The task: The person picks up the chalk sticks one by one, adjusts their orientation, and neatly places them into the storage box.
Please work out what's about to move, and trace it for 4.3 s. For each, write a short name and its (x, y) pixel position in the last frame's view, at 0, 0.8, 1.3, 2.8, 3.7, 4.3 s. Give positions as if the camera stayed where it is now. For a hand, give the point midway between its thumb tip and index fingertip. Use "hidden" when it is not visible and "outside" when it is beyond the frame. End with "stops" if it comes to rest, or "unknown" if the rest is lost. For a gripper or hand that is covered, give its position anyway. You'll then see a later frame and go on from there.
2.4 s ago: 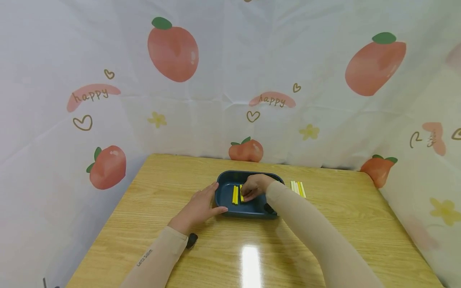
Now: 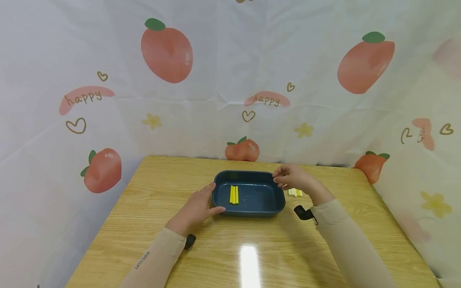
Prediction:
white chalk stick: (301, 194) (301, 194) (301, 194) (301, 192) (305, 187) (294, 180)
right hand: (273, 179) (299, 180) (301, 184) (300, 191) (303, 184) (291, 178)

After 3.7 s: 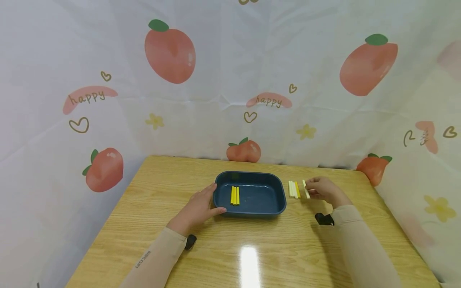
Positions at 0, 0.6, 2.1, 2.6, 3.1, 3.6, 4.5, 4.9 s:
white chalk stick: (306, 189) (295, 181) (250, 183) (245, 190) (243, 193) stops
right hand: (305, 186) (293, 180) (249, 180) (243, 188) (240, 192) (239, 194) (246, 185) (254, 183)

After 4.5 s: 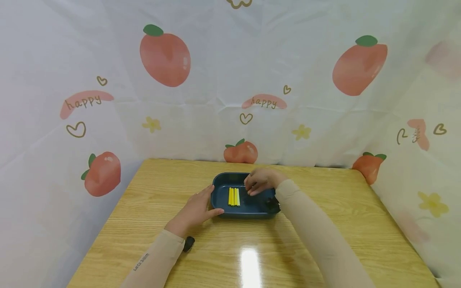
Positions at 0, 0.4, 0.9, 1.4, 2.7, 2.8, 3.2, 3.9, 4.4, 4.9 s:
right hand: (243, 186) (250, 183) (267, 182) (281, 182) (295, 185) (295, 186) (293, 187) (294, 187) (294, 190) (296, 187)

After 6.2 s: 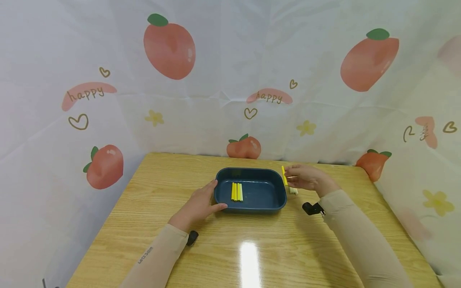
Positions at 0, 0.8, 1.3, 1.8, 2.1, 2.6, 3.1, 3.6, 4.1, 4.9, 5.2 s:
yellow chalk stick: (285, 176) (262, 175) (252, 181) (248, 185) (246, 187) (246, 190) stops
right hand: (282, 174) (260, 172) (250, 178) (245, 185) (243, 188) (243, 190) (243, 191) (246, 184) (255, 183) (275, 183) (282, 183)

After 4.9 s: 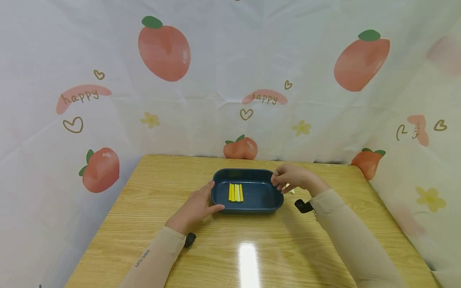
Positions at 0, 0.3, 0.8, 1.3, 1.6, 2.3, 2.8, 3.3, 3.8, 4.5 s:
white chalk stick: (293, 191) (293, 191) (293, 191) (293, 191) (293, 191) (291, 186) (293, 188) (295, 189) (296, 185) (286, 178)
right hand: (272, 183) (278, 183) (287, 182) (292, 179) (292, 181) (291, 184) (291, 188) (295, 189) (295, 185) (284, 177)

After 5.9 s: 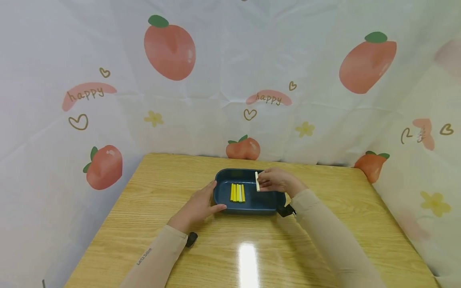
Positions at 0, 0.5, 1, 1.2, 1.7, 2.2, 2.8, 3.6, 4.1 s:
white chalk stick: (257, 182) (254, 180) (251, 186) (249, 189) (248, 191) stops
right hand: (255, 180) (253, 178) (248, 185) (246, 189) (245, 192) (244, 192) (249, 186) (267, 182) (279, 181)

